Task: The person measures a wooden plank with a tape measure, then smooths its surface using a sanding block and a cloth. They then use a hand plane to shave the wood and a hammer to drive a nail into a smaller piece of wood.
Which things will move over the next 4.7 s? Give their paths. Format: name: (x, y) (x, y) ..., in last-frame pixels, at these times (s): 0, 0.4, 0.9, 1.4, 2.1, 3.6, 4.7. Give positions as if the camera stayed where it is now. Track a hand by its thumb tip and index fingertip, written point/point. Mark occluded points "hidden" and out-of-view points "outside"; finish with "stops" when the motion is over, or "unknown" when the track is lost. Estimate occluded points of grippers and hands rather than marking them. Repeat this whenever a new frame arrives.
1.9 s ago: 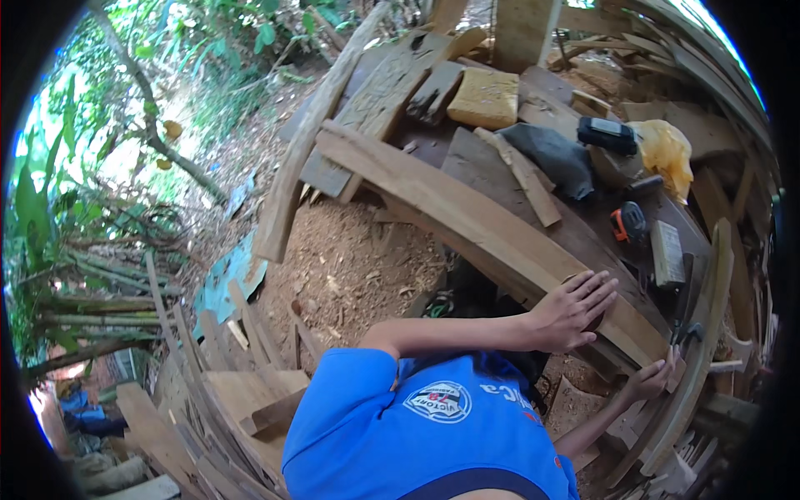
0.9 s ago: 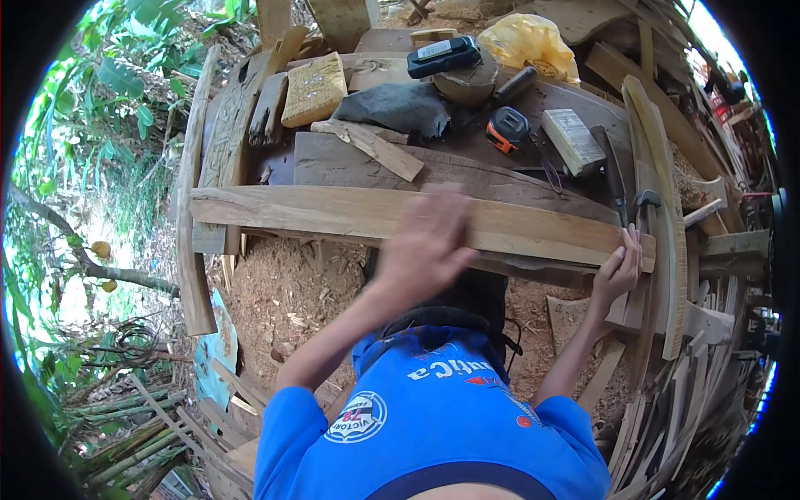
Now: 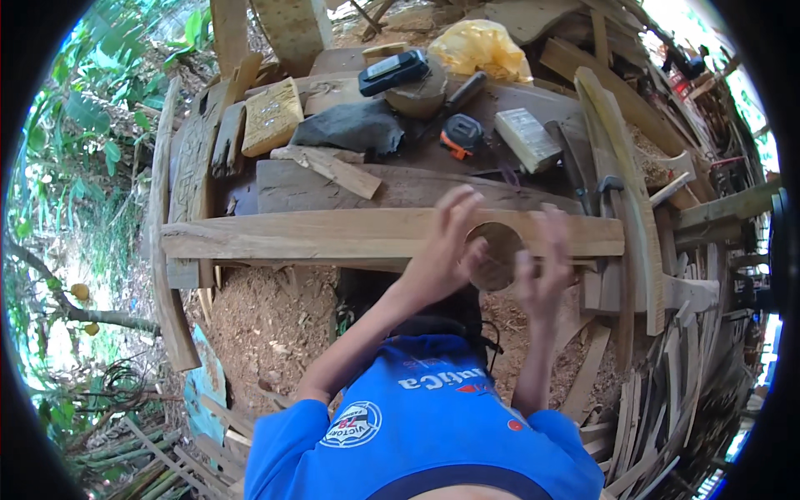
long light wooden plank: (400, 232) (418, 232) (421, 235) (421, 237) (398, 254) (417, 247) (416, 235)
round sanding disc: (492, 255) (576, 237) (585, 242) (622, 249) (613, 249) (582, 261) (596, 246)
left hand: (485, 251)/(483, 200) (256, 222)/(249, 206) (239, 229)/(239, 209) (243, 228)/(238, 211) (233, 240)/(195, 233) (303, 242)/(264, 232) (302, 239)/(263, 229)
right hand: (516, 251)/(528, 217) (551, 238)/(567, 211) (593, 240)/(591, 227) (619, 239)/(624, 228) (634, 253)/(623, 227) (590, 272)/(586, 255) (595, 261)/(590, 250)

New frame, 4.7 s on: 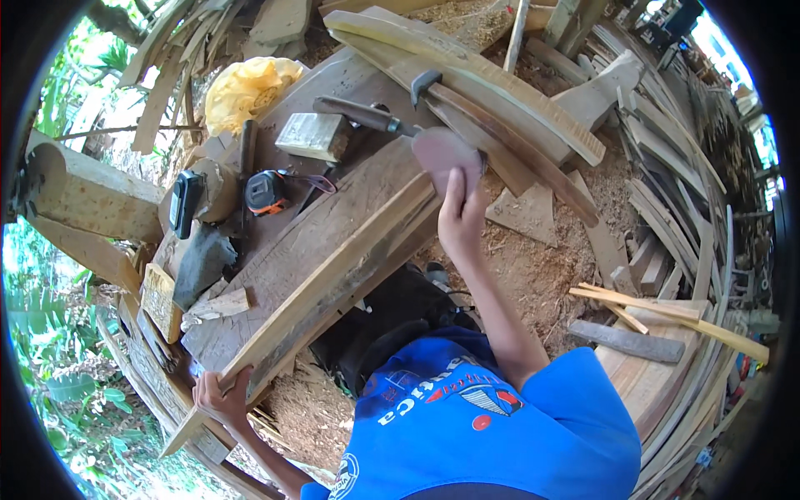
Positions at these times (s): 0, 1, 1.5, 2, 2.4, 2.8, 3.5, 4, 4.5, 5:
long light wooden plank: (319, 287) (309, 302) (272, 315) (304, 281) (304, 286) (295, 295) (308, 284) stops
round sanding disc: (448, 157) (427, 169) (442, 160) (462, 121) (500, 114) (468, 134) (308, 284) (249, 331) (233, 328) (241, 340)
left hand: (250, 368)/(221, 387) (261, 360)/(236, 383) (262, 343)/(231, 357) (333, 258)/(301, 273) (341, 251)/(310, 268) (337, 251)/(308, 270) (261, 271)/(263, 252) (268, 320)/(238, 301) (257, 313)/(232, 298) (233, 336)/(224, 316)
right hand: (457, 172)/(449, 163) (394, 216)/(379, 187) (430, 176)/(418, 149) (453, 129)/(445, 103) (488, 124)/(481, 97) (452, 162)/(439, 136) (314, 326)/(284, 290) (416, 174)/(401, 156) stops

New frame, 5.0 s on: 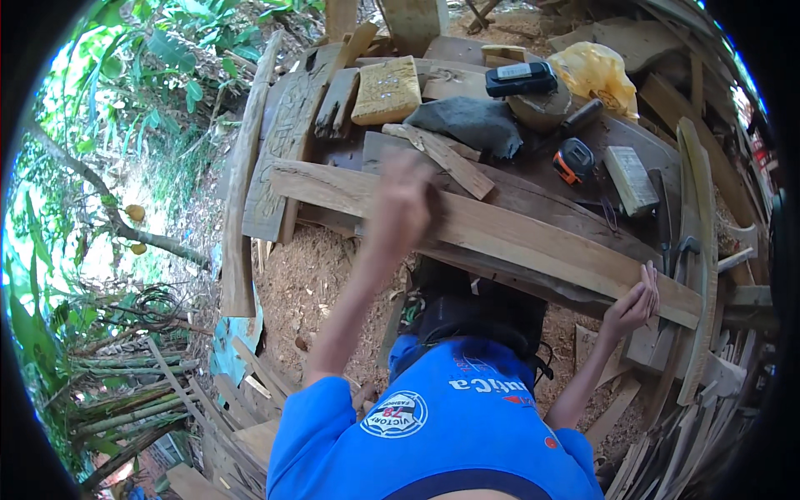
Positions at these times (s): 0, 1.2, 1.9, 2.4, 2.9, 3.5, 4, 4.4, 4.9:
long light wooden plank: (494, 231) (537, 250) (508, 238) (517, 239) (496, 236) (497, 232) (496, 227) (486, 231) (507, 236)
round sanding disc: (415, 200) (316, 169) (578, 253) (532, 253) (633, 249) (685, 301) (450, 213) (669, 296) (495, 224)
left hand: (414, 189)/(426, 169) (344, 164)/(340, 146) (352, 188)/(355, 175) (362, 180)/(363, 171) (365, 187)/(364, 177) (372, 187)/(371, 177) (375, 183)/(374, 173) (371, 187)/(371, 178) (346, 180)/(345, 167)
right hand: (644, 283)/(645, 264) (524, 273)/(531, 222) (555, 270)/(580, 224) (511, 252)/(530, 211) (610, 248)/(630, 221) (670, 288)/(688, 274) (427, 240)/(432, 181) (652, 283)/(673, 263) (470, 235)/(484, 193)

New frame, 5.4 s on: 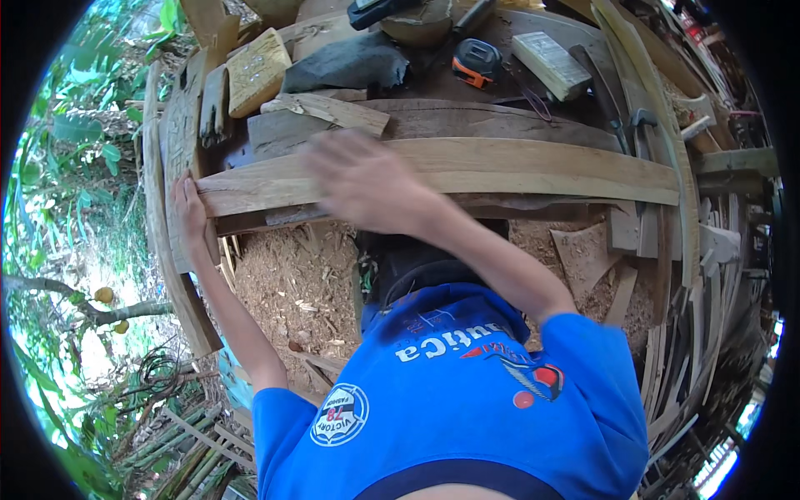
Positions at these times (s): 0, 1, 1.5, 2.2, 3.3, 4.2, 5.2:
long light wooden plank: (438, 165) (445, 161) (441, 170) (432, 171) (409, 158) (435, 161) (448, 122)
round sanding disc: (344, 166) (311, 172) (610, 172) (509, 171) (594, 195) (627, 164) (639, 137)
left hand: (187, 181)/(185, 171) (188, 175)/(185, 164) (191, 180)/(192, 171) (187, 185)/(192, 181) (202, 177)/(198, 172) (218, 206)/(208, 181) (213, 119)/(211, 141)
right hand: (329, 200)/(312, 160) (303, 215)/(283, 164) (578, 189)/(592, 141) (487, 213)/(469, 171) (574, 217)/(564, 178) (622, 180)/(623, 147) (615, 137)/(631, 115)

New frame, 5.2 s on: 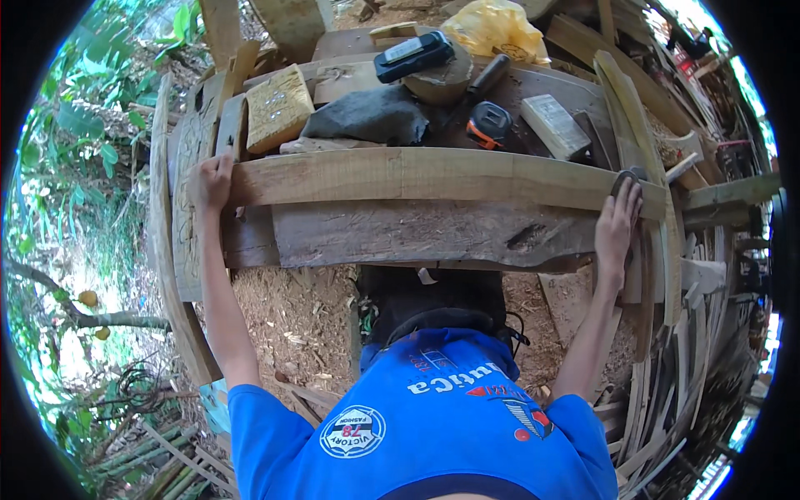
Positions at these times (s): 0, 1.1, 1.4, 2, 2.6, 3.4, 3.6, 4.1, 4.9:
round sanding disc: (626, 190) (367, 156) (606, 184) (510, 160) (461, 149) (627, 181) (654, 207) (601, 194) (589, 187)
right hand: (604, 191)/(619, 169) (359, 175)/(354, 163) (599, 185)/(597, 178) (525, 178)/(517, 169) (457, 176)/(456, 148) (622, 182)/(639, 168) (634, 192)/(650, 180) (595, 200)/(607, 168) (588, 198)/(603, 169)

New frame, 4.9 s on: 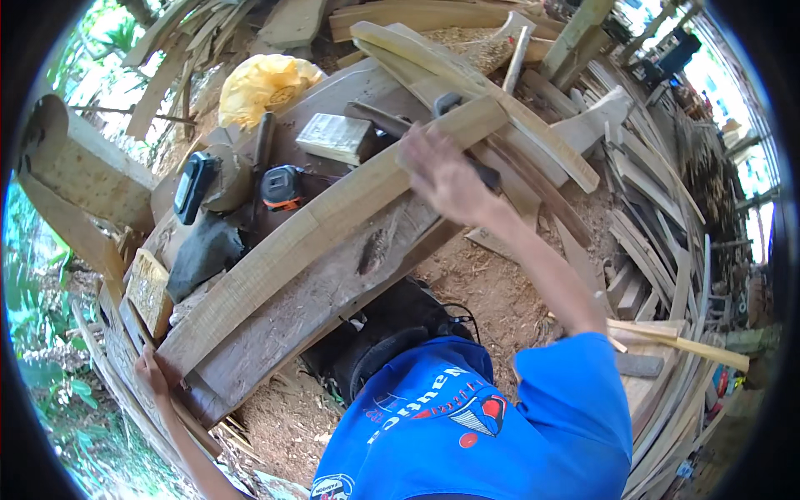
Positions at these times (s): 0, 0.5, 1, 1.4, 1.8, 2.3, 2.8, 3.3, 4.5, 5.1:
long light wooden plank: (319, 222) (320, 227) (312, 235) (318, 236) (310, 237) (304, 238) (289, 246) (283, 248) (312, 236) (292, 245)
round sanding disc: (422, 150) (449, 133) (413, 167) (422, 158) (338, 239) (310, 161) (282, 177) stops
dark grey cloth: (204, 254) (204, 254) (204, 254) (204, 254) (204, 254) (204, 254) (204, 254) (223, 186) (436, 146) (297, 284)
black handheld device: (194, 187) (194, 187) (194, 187) (194, 187) (194, 187) (194, 187) (190, 195) (163, 218) (163, 218) (149, 223)
left hand: (142, 345)/(154, 366) (145, 344)/(156, 363) (147, 344)/(157, 367) (148, 344)/(157, 367) (147, 345)/(157, 366) (149, 341)/(159, 361) (153, 334)/(162, 350) (155, 336)/(163, 353) (148, 344)/(157, 362) (170, 204)/(157, 203)
right hand: (423, 163)/(418, 126) (422, 171)/(409, 137) (414, 189)/(392, 160) (407, 192)/(393, 157) (356, 241)/(336, 208) (307, 176)/(301, 158) (202, 248)/(192, 249) (216, 148)/(183, 163) (438, 157)/(422, 140) (319, 295)/(304, 290)

